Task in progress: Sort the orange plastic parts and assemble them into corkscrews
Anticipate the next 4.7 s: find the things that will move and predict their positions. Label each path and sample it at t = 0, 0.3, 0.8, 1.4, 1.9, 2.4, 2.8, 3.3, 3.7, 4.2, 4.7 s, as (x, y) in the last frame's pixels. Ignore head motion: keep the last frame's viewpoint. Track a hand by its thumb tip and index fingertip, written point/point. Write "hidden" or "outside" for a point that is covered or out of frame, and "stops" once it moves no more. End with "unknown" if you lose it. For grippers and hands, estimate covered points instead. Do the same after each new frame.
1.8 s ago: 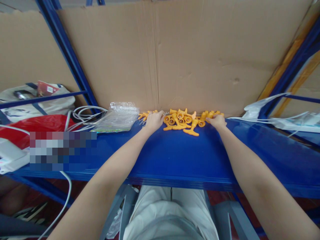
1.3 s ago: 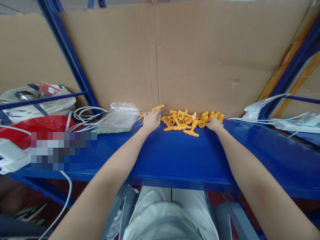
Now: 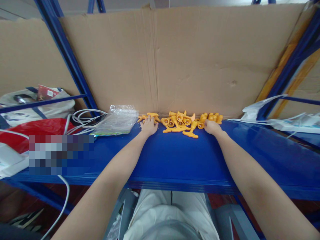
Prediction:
orange T-handle with metal spiral: hidden hidden hidden hidden (196, 111) (175, 102) (165, 113) (164, 116) (166, 117) hidden hidden
orange plastic corkscrew sleeve: (201, 125) (201, 125) (201, 125) (200, 122) (202, 116) (185, 110) (177, 117) (179, 118) (181, 119) (181, 122) (181, 123)
left hand: (157, 122)/(154, 117) (157, 122)/(152, 116) (155, 121)/(152, 119) (156, 122)/(155, 117) (156, 120)/(156, 114) (169, 118)/(174, 105) (167, 117)/(171, 115) (169, 119)/(174, 117) (172, 121)/(174, 121) (175, 124)/(176, 124) (176, 126)/(175, 127)
right hand: (205, 125)/(203, 123) (205, 125)/(202, 124) (202, 119)/(201, 123) (197, 123)/(197, 126) (198, 116)/(198, 115) (183, 112)/(182, 105) (179, 121)/(175, 116) (182, 122)/(177, 117) (181, 123)/(179, 118) (180, 124)/(176, 119) (181, 124)/(178, 123)

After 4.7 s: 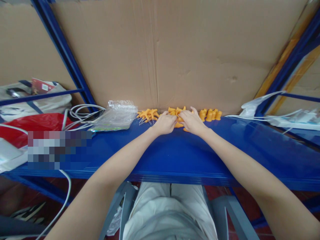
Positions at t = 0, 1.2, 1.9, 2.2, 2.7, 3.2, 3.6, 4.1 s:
orange T-handle with metal spiral: hidden hidden hidden (174, 118) (168, 115) (153, 106) (149, 110) (150, 111)
orange plastic corkscrew sleeve: (180, 119) hidden (181, 116) (183, 114) (205, 105) (206, 119) stops
left hand: (175, 122)/(175, 123) (173, 123)/(173, 124) (177, 118)/(176, 120) (180, 116)/(178, 120) (174, 116)/(172, 119) (155, 111)/(158, 109) (154, 116)/(153, 110) (154, 117)/(152, 110)
right hand: (180, 120)/(177, 119) (180, 123)/(176, 121) (184, 114)/(179, 114) (187, 112)/(181, 113) (204, 107)/(201, 104) (202, 121)/(204, 120) stops

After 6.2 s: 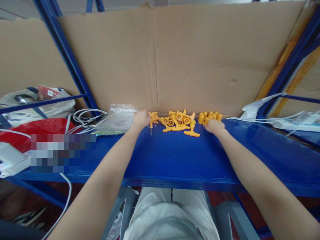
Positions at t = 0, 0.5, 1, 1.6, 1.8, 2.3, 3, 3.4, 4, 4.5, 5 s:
orange T-handle with metal spiral: (192, 133) (192, 133) (198, 133) (179, 116) (174, 116) (169, 119) hidden hidden (172, 122) (172, 126) (170, 127)
orange plastic corkscrew sleeve: (193, 125) (193, 125) (195, 125) (190, 111) (185, 113) (179, 118) (180, 121) (180, 121) (181, 119) stops
left hand: (147, 114)/(146, 113) (156, 122)/(155, 114) (153, 113)/(152, 110) (175, 121)/(176, 116) (170, 119)/(175, 117) (172, 120)/(172, 120) (173, 123)/(172, 124) (174, 123)/(173, 124) (177, 121)/(175, 124) (178, 122)/(177, 127) (178, 116)/(180, 124)
right hand: (204, 123)/(207, 120) (188, 126)/(191, 121) (192, 125)/(195, 120) (179, 113)/(181, 114) (179, 112)/(180, 114) (178, 117)/(181, 121) (179, 124)/(178, 120) (180, 123)/(178, 121) (183, 117)/(179, 117) (187, 116)/(180, 115) (189, 115)/(182, 115)

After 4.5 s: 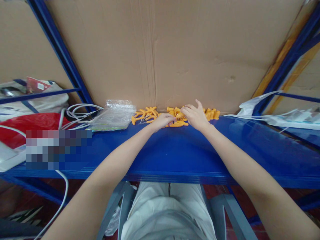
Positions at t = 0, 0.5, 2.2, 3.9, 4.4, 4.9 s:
orange T-handle with metal spiral: (170, 122) (168, 123) (155, 108) (152, 108) hidden hidden
orange plastic corkscrew sleeve: (181, 115) (181, 115) (212, 118) stops
left hand: (176, 119)/(175, 123) (176, 113)/(178, 120) (155, 113)/(158, 111) stops
right hand: (186, 112)/(178, 112) (187, 111)/(180, 111) (208, 121)/(211, 121) (209, 121)/(212, 121) (206, 120)/(204, 113) (200, 119)/(201, 111)

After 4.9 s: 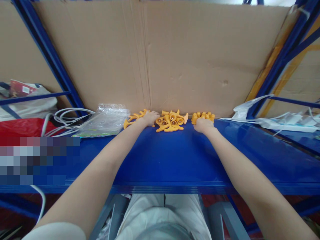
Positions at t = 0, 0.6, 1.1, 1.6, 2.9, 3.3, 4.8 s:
orange T-handle with metal spiral: hidden (151, 114) (149, 106) (151, 122) (164, 122) (150, 116) (150, 116)
orange plastic corkscrew sleeve: hidden (155, 116) (153, 105) (155, 122) (173, 117) (217, 104) (213, 121)
right hand: (195, 123)/(196, 115) (195, 121)/(197, 114) (195, 121)/(196, 117) (190, 119)/(191, 121) (182, 116)/(174, 113) (213, 109)/(216, 104) (210, 126)/(213, 124)

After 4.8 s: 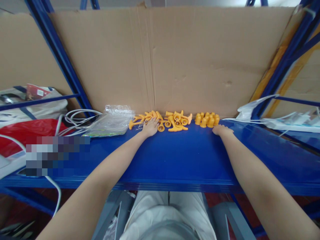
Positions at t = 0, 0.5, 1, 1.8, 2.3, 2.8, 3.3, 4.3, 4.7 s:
orange T-handle with metal spiral: hidden hidden hidden (158, 114) (161, 115) (168, 122) (163, 126) (164, 128) (163, 129)
orange plastic corkscrew sleeve: (161, 128) (161, 128) (162, 129) (173, 120) (176, 122) (177, 119) (179, 120) (179, 122) (180, 123)
left hand: (157, 123)/(159, 120) (159, 122)/(161, 121) (156, 128)/(165, 125) (169, 121)/(174, 116) (166, 121)/(172, 118) (177, 121)/(172, 125) (175, 120)/(175, 124) (176, 123)/(174, 126) (177, 124)/(175, 128)
right hand: (213, 126)/(216, 124) (208, 129)/(210, 128) unknown

